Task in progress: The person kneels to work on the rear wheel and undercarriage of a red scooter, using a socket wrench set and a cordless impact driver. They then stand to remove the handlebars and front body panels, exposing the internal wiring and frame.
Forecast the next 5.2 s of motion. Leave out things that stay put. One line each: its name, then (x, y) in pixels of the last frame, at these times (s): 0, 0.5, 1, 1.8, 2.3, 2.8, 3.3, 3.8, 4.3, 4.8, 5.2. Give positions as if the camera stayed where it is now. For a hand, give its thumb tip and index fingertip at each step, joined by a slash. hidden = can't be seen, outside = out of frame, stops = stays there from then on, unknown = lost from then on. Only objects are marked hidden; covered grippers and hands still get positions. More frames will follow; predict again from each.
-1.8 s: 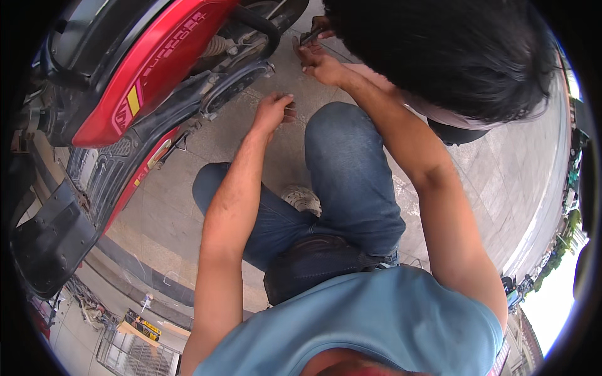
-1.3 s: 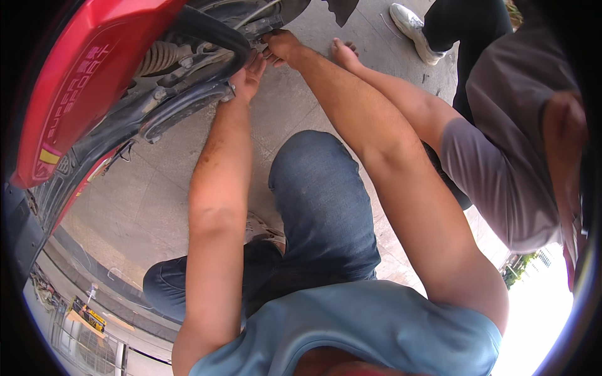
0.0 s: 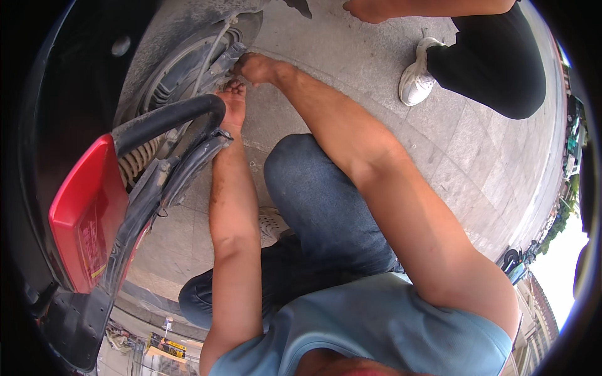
green socket set tray: hidden hidden hidden outside outside outside (276, 21) (315, 66) (306, 61) stops
left hand: (214, 85)/(226, 79) (216, 88)/(225, 82) (212, 92)/(217, 89) (207, 98)/(211, 94) (211, 92)/(215, 88) (214, 91)/(215, 87) (213, 89)/(219, 91) (217, 88)/(219, 88) stops
right hand: (229, 69)/(234, 73) (229, 71)/(237, 79) (228, 77)/(235, 77) (264, 25)/(258, 6) (276, 51)/(264, 28) (280, 50)/(275, 28) (281, 45)/(276, 22) (315, 104)/(314, 83) (314, 71)/(330, 61) (296, 73)/(303, 65) (259, 72)/(255, 61)

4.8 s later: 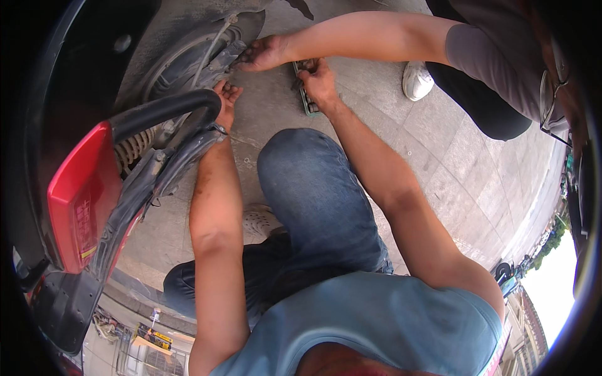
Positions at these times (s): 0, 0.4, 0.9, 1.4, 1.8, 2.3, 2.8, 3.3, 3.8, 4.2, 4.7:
long dark socket: hidden (259, 66) (245, 54) (251, 57) (249, 65) hidden hidden hidden (252, 61) (249, 60) (244, 61)
left hand: (218, 82)/(225, 80) (221, 82)/(222, 83) (219, 82)/(224, 79) (226, 83)/(228, 84) (228, 83)/(230, 86) (228, 81)/(230, 83) (232, 78)/(234, 81) (234, 81)/(236, 84) (230, 78)/(231, 80) (228, 78)/(229, 85) (225, 79)/(226, 86)
right hand: (295, 73)/(302, 66) (258, 70)/(255, 60) (241, 52)/(249, 58) (243, 57)/(247, 56) (254, 47)/(249, 51) (269, 33)/(257, 32) (274, 35)/(262, 33) (273, 37)/(260, 35) (268, 36)/(250, 35) (252, 46)/(262, 62) (251, 48)/(248, 52)

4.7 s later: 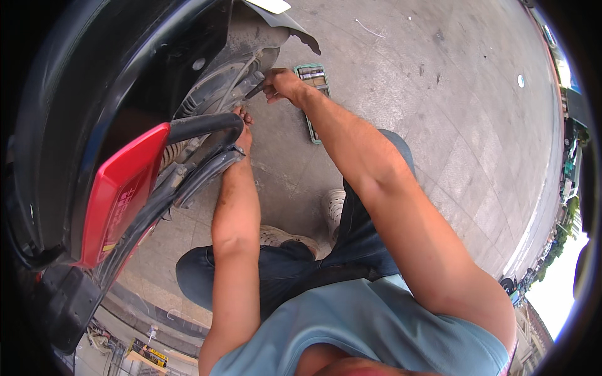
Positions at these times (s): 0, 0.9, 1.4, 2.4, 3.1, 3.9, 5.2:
long dark socket: (256, 90) (269, 85) (312, 86) (319, 108) (319, 106) outside (87, 365)
left hand: (237, 105)/(237, 112) (238, 108)/(244, 109) (240, 106)/(245, 107) (235, 110)/(240, 108) (232, 111)/(237, 107) outside/(244, 344) (82, 362)/(88, 363)
right hand: (263, 79)/(259, 81) (273, 77)/(273, 83) (307, 82)/(318, 84) (315, 101)/(319, 104) (321, 101)/(319, 104) outside unknown

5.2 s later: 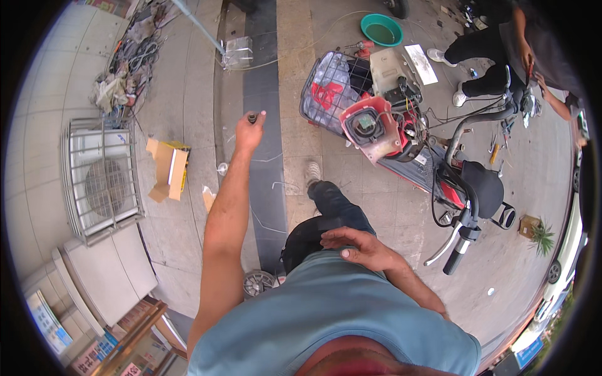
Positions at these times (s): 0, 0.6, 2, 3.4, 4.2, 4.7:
red cordless impact driver: (365, 47) (365, 47) (274, 102) (452, 305) (485, 297) (470, 282)
red-handled pliers: hidden hidden hidden hidden (542, 250) (518, 269)
long dark socket: (252, 118) (240, 60) (271, 93) (433, 301) (494, 276) (474, 266)
left hand: (264, 113)/(262, 122) (248, 58)/(248, 59) (272, 92)/(279, 91) (428, 310)/(425, 302) (525, 253)/(531, 252) (518, 262)/(521, 263)
right hand: (341, 252)/(326, 235) (328, 34)/(341, 42) (268, 107)/(285, 116) (448, 314)/(443, 317) (480, 296)/(481, 294) (467, 284)/(467, 281)

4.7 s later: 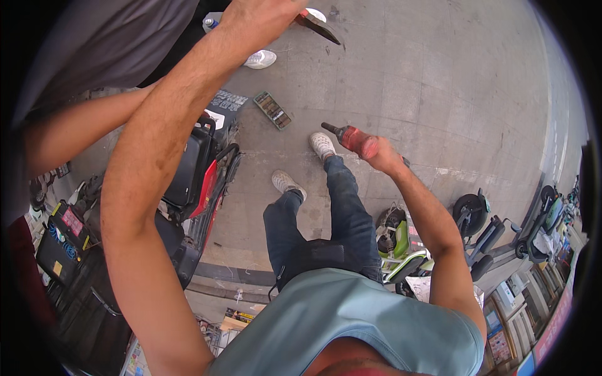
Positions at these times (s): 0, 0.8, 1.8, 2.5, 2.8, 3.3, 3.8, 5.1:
red cordless impact driver: (362, 145) (294, 130) (301, 129) (301, 129) (301, 129) (301, 129) (302, 131) (279, 115)
red-handled pliers: (310, 23) (263, 136) (256, 133) (250, 135) stops
long dark socket: (329, 127) (291, 146) (291, 146) (291, 146) (291, 146) (291, 146) (296, 147) (243, 116)
left hand: (297, 16)/outside (264, 137)/(267, 137) (237, 130)/(237, 129) (236, 131)/(239, 128) (236, 131)/(241, 130) (247, 134)/(254, 133) (251, 131)/(254, 134) (252, 130)/(254, 132)
right hand: (363, 152)/(361, 145) (295, 134)/(294, 123) (269, 142)/(260, 136) (262, 144)/(258, 138) (261, 145)/(258, 139) (257, 147)/(255, 139) (305, 135)/(305, 127) (265, 107)/(268, 102)

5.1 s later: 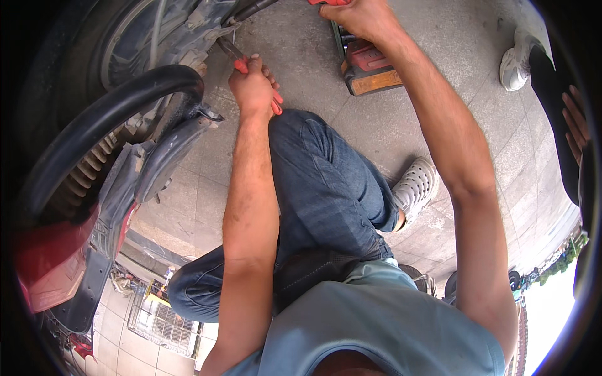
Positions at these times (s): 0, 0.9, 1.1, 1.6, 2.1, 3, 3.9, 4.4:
red cordless impact driver: (362, 49) (373, 44) (415, 37) (459, 74) (446, 122) (455, 112) stops
red-handled pliers: (244, 67) (242, 69) (243, 81) (240, 102) (288, 106) stops
long dark socket: (248, 11) (260, 5) (324, 4) (400, 40) (404, 68) (427, 76) hidden hidden
left hand: (257, 56)/(259, 63) (255, 59)/(257, 63) (252, 70)/(254, 73) (248, 109)/(243, 105) (208, 38)/(217, 26) (313, 58)/(313, 71) outside outside
right hand: (327, 11)/(338, 5) (332, 6)/(336, 6) (394, 30)/(402, 36) (445, 81)/(454, 70) (435, 103)/(437, 108) (408, 102)/(419, 88) unknown

